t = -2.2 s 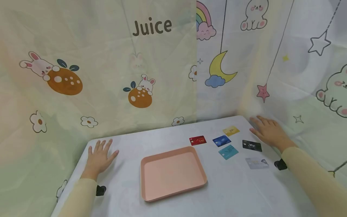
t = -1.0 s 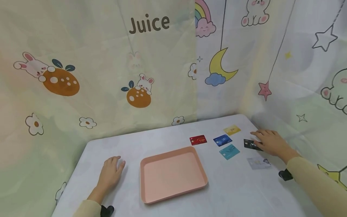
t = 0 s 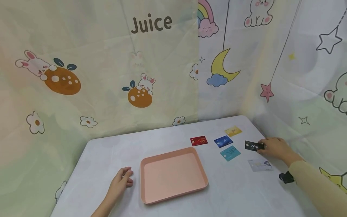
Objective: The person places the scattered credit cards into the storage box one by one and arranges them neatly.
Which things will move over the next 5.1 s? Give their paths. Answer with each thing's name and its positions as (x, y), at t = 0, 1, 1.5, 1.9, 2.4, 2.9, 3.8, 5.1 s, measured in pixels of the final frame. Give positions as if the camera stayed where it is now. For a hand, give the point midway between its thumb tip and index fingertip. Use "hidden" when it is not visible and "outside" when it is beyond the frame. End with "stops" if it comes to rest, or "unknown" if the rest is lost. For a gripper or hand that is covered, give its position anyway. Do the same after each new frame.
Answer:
black VIP card: (254, 146) (255, 146) (257, 147) (257, 146) (256, 146) (254, 140) (251, 140) (246, 140)
left hand: (131, 170) (142, 180) stops
right hand: (263, 150) (264, 149) (266, 149) (265, 148) (268, 146) (266, 143) (264, 142) (259, 142)

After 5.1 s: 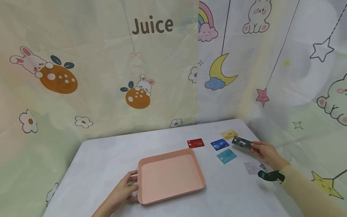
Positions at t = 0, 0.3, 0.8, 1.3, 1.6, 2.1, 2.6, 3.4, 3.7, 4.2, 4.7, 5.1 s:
black VIP card: (242, 143) (241, 143) (238, 142) (236, 142) (234, 143) (228, 143) (223, 143) (219, 144) (217, 145) (213, 146) (210, 147) (205, 149)
right hand: (255, 145) (254, 145) (250, 143) (249, 143) (245, 144) (240, 143) (234, 143) (231, 143) (228, 144) (225, 145) (221, 146) (216, 147)

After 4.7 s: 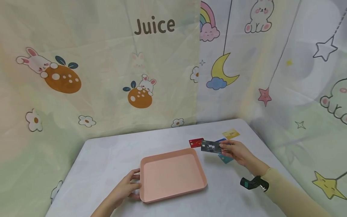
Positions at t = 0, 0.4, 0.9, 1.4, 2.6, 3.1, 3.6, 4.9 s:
black VIP card: (211, 147) (207, 149) (204, 151) (202, 153) (194, 158) (189, 162) (184, 164) (173, 173)
right hand: (222, 145) (218, 146) (214, 148) (212, 150) (204, 155) (199, 158) (194, 160) (182, 168)

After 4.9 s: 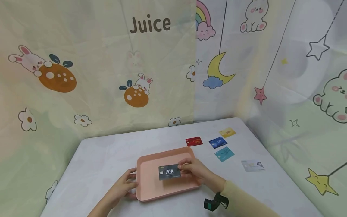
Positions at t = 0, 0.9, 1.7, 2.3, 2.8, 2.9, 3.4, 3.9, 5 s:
black VIP card: (170, 172) (165, 177) (160, 181) (159, 188) stops
right hand: (178, 166) (174, 172) (168, 175) (167, 181) (167, 182) (168, 182) (168, 184) (168, 184) (173, 178)

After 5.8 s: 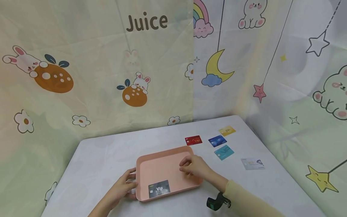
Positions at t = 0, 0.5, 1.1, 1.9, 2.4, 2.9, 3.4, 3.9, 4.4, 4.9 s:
right hand: (181, 169) (187, 166) (195, 164) (206, 163) (213, 162) (220, 160) (225, 159) (232, 161) (240, 161) (247, 161)

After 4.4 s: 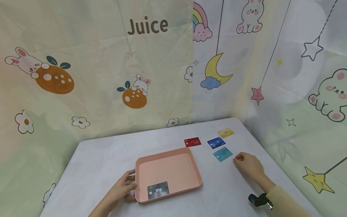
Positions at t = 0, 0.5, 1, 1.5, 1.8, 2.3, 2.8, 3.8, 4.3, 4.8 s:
white-silver card: (250, 164) (250, 164) (250, 164) (250, 164) (242, 165) (244, 166) (242, 169) (236, 166) (232, 165) (227, 162)
right hand: (239, 162) (245, 162) (249, 163) (253, 165) (254, 165) (254, 164) (253, 164) (247, 162) (243, 161) (238, 159)

